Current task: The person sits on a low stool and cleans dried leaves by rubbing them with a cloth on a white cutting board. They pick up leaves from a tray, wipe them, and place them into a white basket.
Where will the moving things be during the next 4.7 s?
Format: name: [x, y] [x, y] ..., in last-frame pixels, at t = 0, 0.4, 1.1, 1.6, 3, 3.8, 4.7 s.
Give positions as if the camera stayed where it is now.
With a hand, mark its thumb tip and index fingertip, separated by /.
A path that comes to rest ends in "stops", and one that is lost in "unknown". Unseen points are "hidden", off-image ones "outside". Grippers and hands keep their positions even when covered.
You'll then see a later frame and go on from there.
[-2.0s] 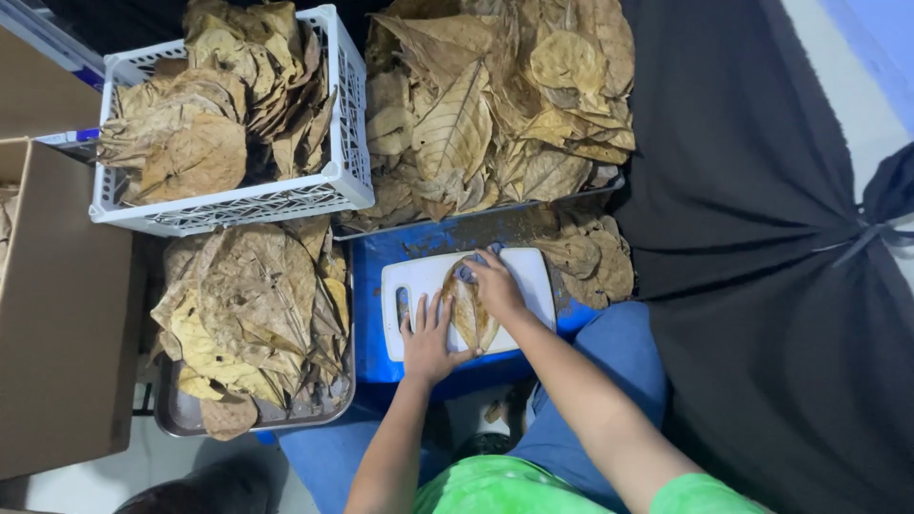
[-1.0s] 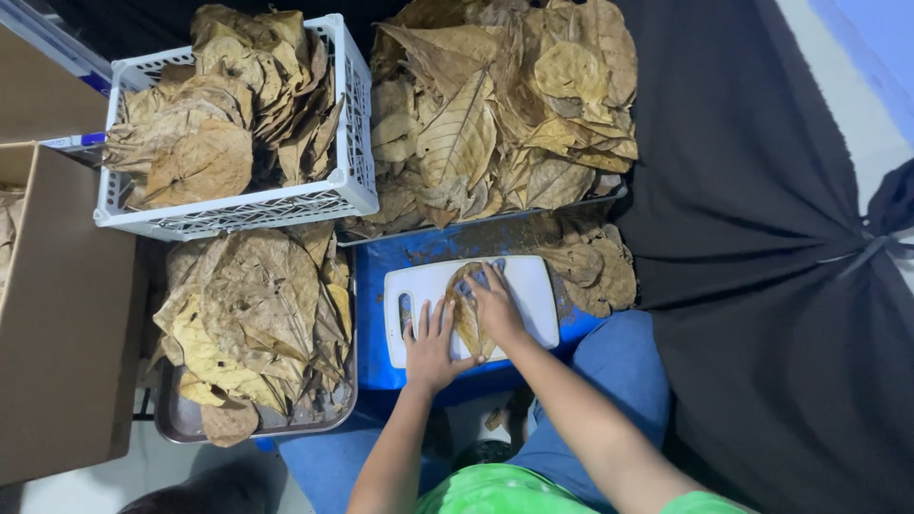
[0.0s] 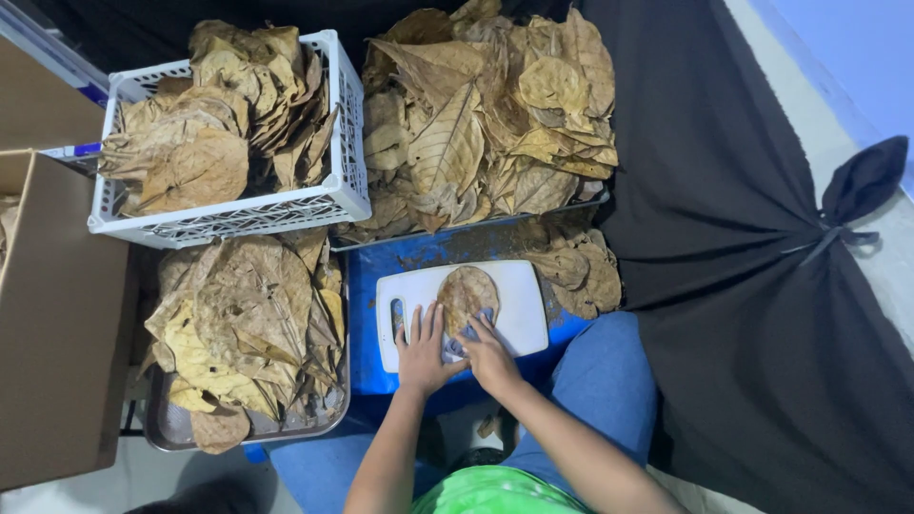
small oval dried leaf: [467, 306] [467, 312] [466, 304] [469, 307] [466, 312] [443, 300] [458, 308]
blue-grey cloth: [468, 333] [452, 286] [471, 325] [459, 299] [492, 275] [512, 269] [469, 340]
left hand: [472, 361]/[443, 307] [475, 362]/[434, 306] [472, 358]/[444, 309] [473, 363]/[435, 306] [476, 361]/[438, 304] [442, 347]/[446, 317] [458, 359]/[442, 313]
right hand: [460, 350]/[457, 329] [443, 302]/[431, 290] [468, 340]/[453, 334] [450, 317]/[436, 306] [487, 288]/[478, 264] [473, 295]/[459, 277] [480, 361]/[454, 340]

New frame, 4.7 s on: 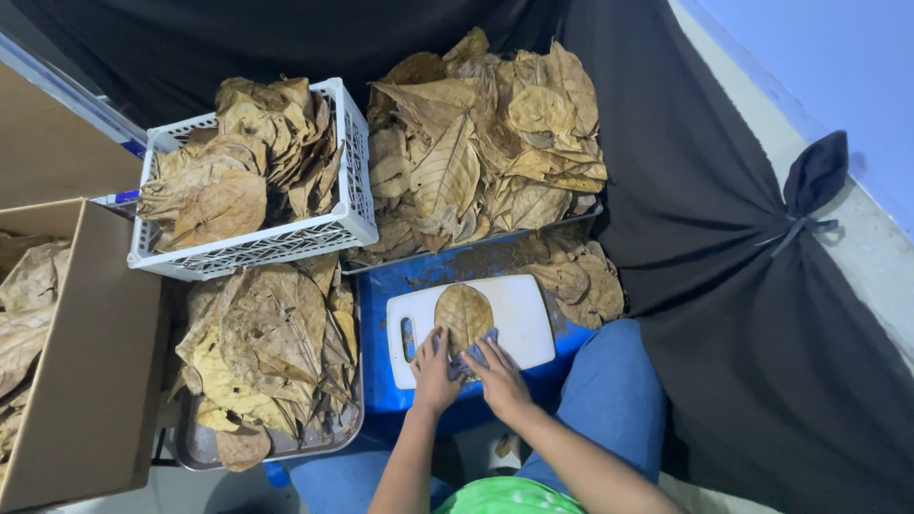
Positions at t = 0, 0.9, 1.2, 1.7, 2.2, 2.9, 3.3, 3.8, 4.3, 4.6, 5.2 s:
blue-grey cloth: [476, 353] [471, 299] [478, 359] [465, 318] [468, 303] [463, 324] [452, 292] [466, 351] [459, 323] [454, 299] [464, 338]
right hand: [488, 374]/[462, 354] [479, 309]/[460, 299] [479, 371]/[465, 359] [471, 333]/[454, 318] [477, 319]/[459, 305] [462, 350]/[442, 332] [456, 322]/[441, 292] [473, 368]/[452, 356] [448, 353]/[449, 328] [452, 321]/[448, 298] [471, 355]/[447, 339]

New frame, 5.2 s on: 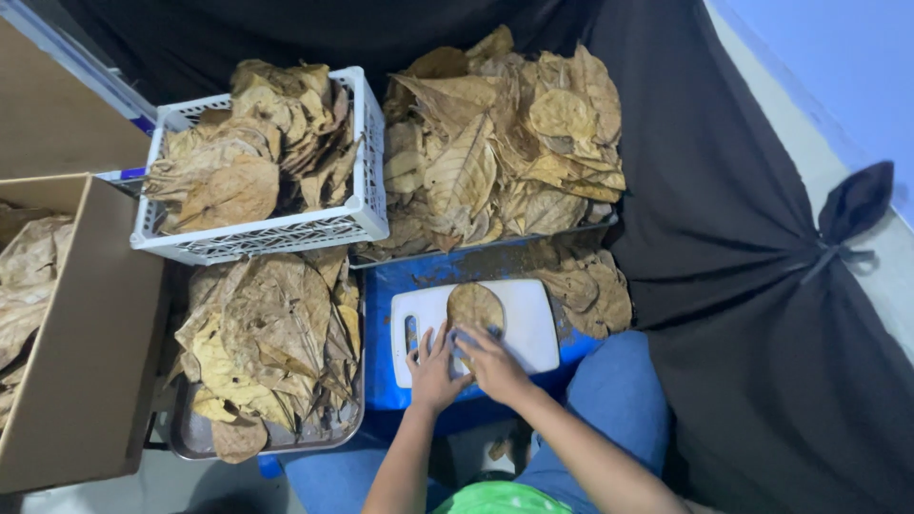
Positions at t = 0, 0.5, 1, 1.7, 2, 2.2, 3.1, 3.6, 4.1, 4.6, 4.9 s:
blue-grey cloth: [471, 341] [468, 346] [458, 297] [469, 351] [462, 317] [456, 298] [473, 342] [480, 288] [478, 330] [478, 328] [491, 289]
right hand: [476, 359]/[452, 341] [478, 370]/[454, 347] [456, 321]/[448, 295] [464, 373]/[457, 352] [453, 336]/[448, 315] [451, 321]/[448, 298] [468, 365]/[469, 341] [475, 306]/[478, 286] [486, 349]/[473, 326] [486, 355]/[475, 327] [498, 318]/[489, 290]

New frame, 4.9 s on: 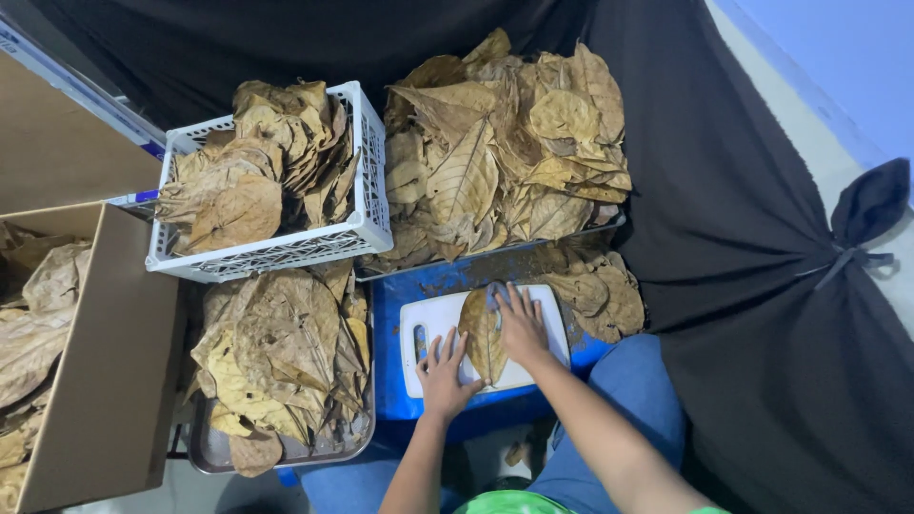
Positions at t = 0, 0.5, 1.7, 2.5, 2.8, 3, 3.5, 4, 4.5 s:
small oval dried leaf: [483, 334] [484, 331] [290, 329] [298, 333] stops
long pointed dried leaf: [463, 181] [463, 181] [463, 181] [452, 176] [459, 155] [476, 140] [475, 347] [466, 324] [454, 336]
blue-grey cloth: [500, 296] [520, 306] [520, 306] [520, 306] [520, 306] [520, 306] [520, 306] [517, 302] [504, 337]
left hand: [488, 382]/[466, 333] [472, 368]/[452, 340] [475, 387]/[469, 353] [481, 380]/[465, 341] [482, 380]/[466, 341] [482, 380]/[466, 342] [485, 404]/[469, 357] [459, 350]/[450, 338] [427, 334]/[434, 338]
right hand: [507, 325]/[497, 296] [495, 387]/[484, 354] [335, 351]/[288, 340] [473, 189]/[441, 181] [472, 169]/[449, 147] [501, 148]/[478, 116] [497, 368]/[480, 339] [512, 331]/[500, 304] [515, 360]/[493, 320]

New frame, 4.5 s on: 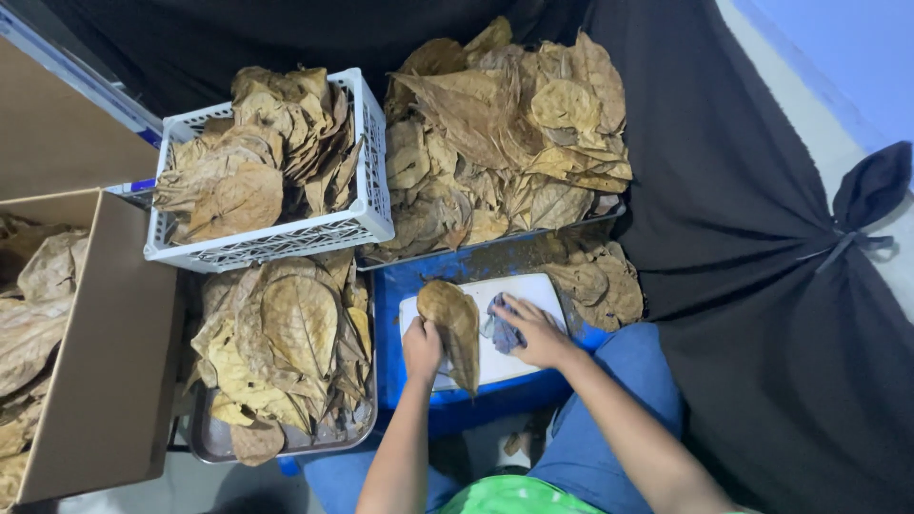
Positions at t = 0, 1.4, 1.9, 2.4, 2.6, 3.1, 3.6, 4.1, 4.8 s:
long pointed dried leaf: [453, 326] [473, 321] [471, 323] [482, 321] [482, 321] [479, 327] [483, 322] [485, 320] [482, 328]
blue-grey cloth: [503, 326] [484, 364] [514, 298] [484, 358] [494, 363] [488, 298] [482, 311] [489, 345] [488, 279]
left hand: [426, 323]/[432, 327] [488, 392]/[467, 334] [496, 372]/[468, 337] [496, 379]/[479, 336] [495, 383]/[469, 328] [495, 382]/[471, 326] stops
right hand: [514, 347]/[492, 308] [496, 374]/[477, 353] [503, 308]/[495, 287] [491, 372]/[477, 350] [500, 371]/[485, 348] [484, 307]/[477, 289] [490, 324]/[471, 311] [494, 353]/[481, 334] [490, 285]/[478, 272]

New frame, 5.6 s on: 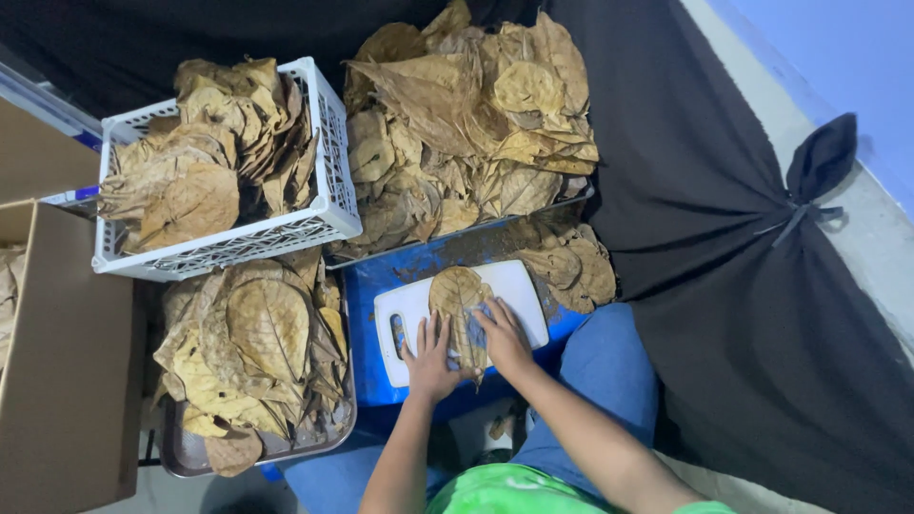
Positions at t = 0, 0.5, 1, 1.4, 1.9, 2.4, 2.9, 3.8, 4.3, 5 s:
blue-grey cloth: [483, 318] [480, 285] [473, 354] [471, 324] [465, 277] [464, 353] [466, 310] [465, 352] [448, 314] [451, 283]
left hand: [483, 369]/[450, 316] [482, 370]/[449, 318] [473, 368]/[448, 318] [478, 370]/[446, 318] [472, 367]/[450, 316] [469, 364]/[457, 318] [480, 367]/[446, 316] [477, 372]/[448, 317] [479, 370]/[431, 314] [479, 369]/[449, 318]
right hand: [487, 326]/[474, 313] [482, 289]/[470, 284] [475, 375]/[457, 355] [471, 344]/[456, 322] [465, 290]/[447, 275] [465, 370]/[456, 345] [464, 324]/[452, 304] [471, 364]/[453, 352] [456, 326]/[438, 312] [461, 305]/[445, 282]

